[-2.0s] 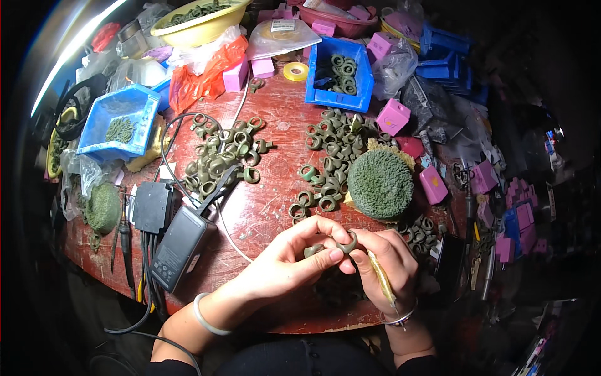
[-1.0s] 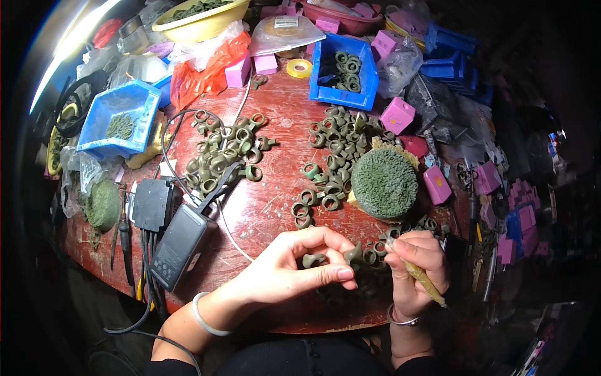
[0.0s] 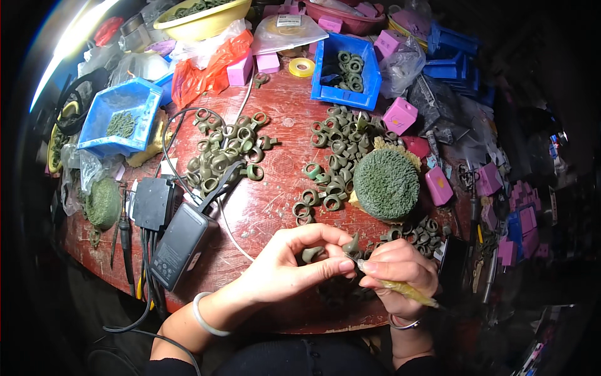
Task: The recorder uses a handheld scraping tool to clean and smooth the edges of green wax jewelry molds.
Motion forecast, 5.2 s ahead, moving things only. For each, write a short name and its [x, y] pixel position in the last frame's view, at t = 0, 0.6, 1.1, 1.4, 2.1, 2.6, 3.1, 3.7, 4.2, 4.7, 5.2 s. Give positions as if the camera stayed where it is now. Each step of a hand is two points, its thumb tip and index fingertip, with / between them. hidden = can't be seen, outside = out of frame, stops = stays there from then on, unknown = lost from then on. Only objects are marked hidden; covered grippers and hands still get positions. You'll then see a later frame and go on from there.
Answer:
green wax ring mold: [352, 247] [349, 242] [354, 249] [356, 250] [354, 246] [353, 252] [350, 248] [350, 247] [358, 262] [356, 255] [355, 248]
yellow-handled scraping tool: [404, 289] [409, 284] [419, 276] [411, 258] [421, 266] [416, 282] [416, 272] [423, 275] [421, 253] [415, 256] [405, 277]
left hand: [346, 263]/[347, 245] [346, 260]/[343, 246] [350, 268]/[349, 251] [347, 272]/[351, 257] [345, 261]/[350, 250] [347, 266]/[357, 238] [344, 255]/[357, 233] [342, 260]/[354, 236] [348, 275]/[361, 256] [349, 287]/[362, 271] [344, 262]/[356, 243]
right hand: [354, 280]/[368, 268] [371, 277]/[384, 261] [376, 266]/[389, 251] [374, 251]/[385, 237] [395, 269]/[398, 247] [372, 279]/[379, 261] [382, 269]/[388, 253] [379, 266]/[392, 251] [404, 242]/[390, 250] [400, 247]/[383, 254] [368, 276]/[377, 256]

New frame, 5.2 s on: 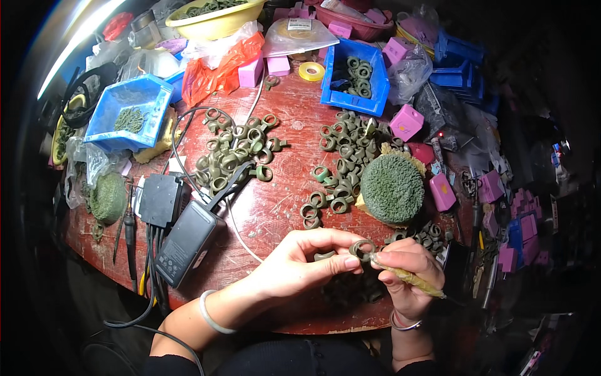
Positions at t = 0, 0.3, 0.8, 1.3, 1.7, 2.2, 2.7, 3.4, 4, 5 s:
yellow-handled scraping tool: [410, 278] [416, 275] [420, 273] [414, 291] [419, 288] [425, 273] [423, 275] [441, 262] [489, 236] [423, 288]
dark soldering iron: [476, 215] [476, 215] [476, 215] [476, 215] [476, 215] [476, 215] [476, 215] [476, 215] [484, 213] [400, 262]
left hand: [351, 263]/[363, 245] [352, 266]/[363, 244] [346, 255]/[359, 240] [346, 255]/[351, 235] [347, 250]/[355, 238] [346, 256]/[356, 245] [348, 259]/[350, 244] [344, 262]/[348, 241] [348, 261]/[352, 241] [351, 261]/[356, 243]
right hand: [375, 277]/[383, 257] [389, 277]/[391, 257] [384, 271]/[393, 252] [367, 272]/[384, 260] [372, 264]/[391, 255] [382, 252]/[398, 241] [383, 273]/[391, 255] [417, 258]/[404, 244] [479, 221]/[485, 215] [397, 273]/[415, 259]

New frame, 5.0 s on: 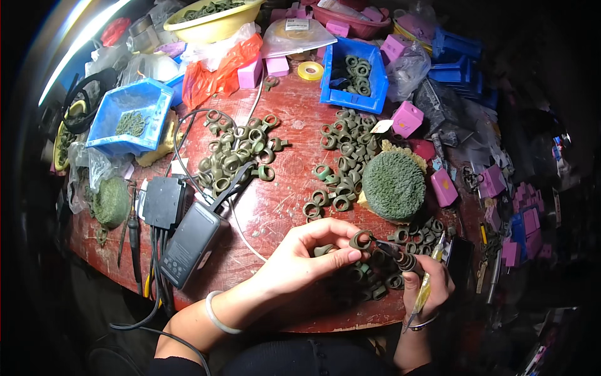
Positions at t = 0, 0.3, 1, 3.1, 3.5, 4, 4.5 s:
yellow-handled scraping tool: [425, 283] [423, 281] [423, 281] [424, 282] [423, 281] [456, 273] [478, 226]
dark soldering iron: [402, 258] [400, 257] [399, 257] [402, 258] [400, 259] [450, 243] [479, 204]
right hand: [400, 269]/[417, 255] [397, 268]/[414, 255] [396, 268]/[413, 255] [397, 268]/[415, 255] [396, 268]/[413, 255] [445, 240]/[456, 238] [477, 216]/[483, 211]

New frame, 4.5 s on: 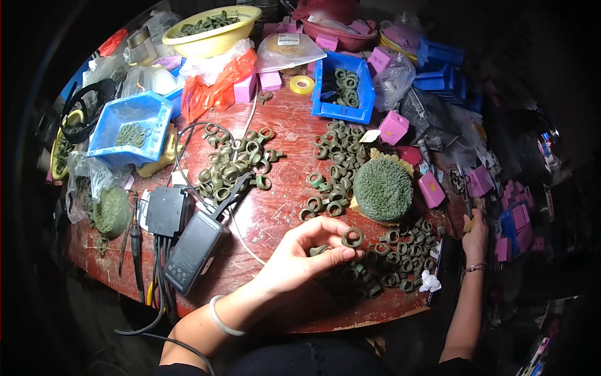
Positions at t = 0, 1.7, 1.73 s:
green wax ring mold: [353, 238] [358, 252] [358, 251]
yellow-handled scraping tool: [469, 226] [425, 243] [424, 243]
left hand: [346, 255]/[348, 235] [355, 269]/[363, 245] [354, 269]/[363, 245]
right hand: [467, 216]/[473, 211] [422, 241]/[405, 239] [424, 241]/[407, 239]

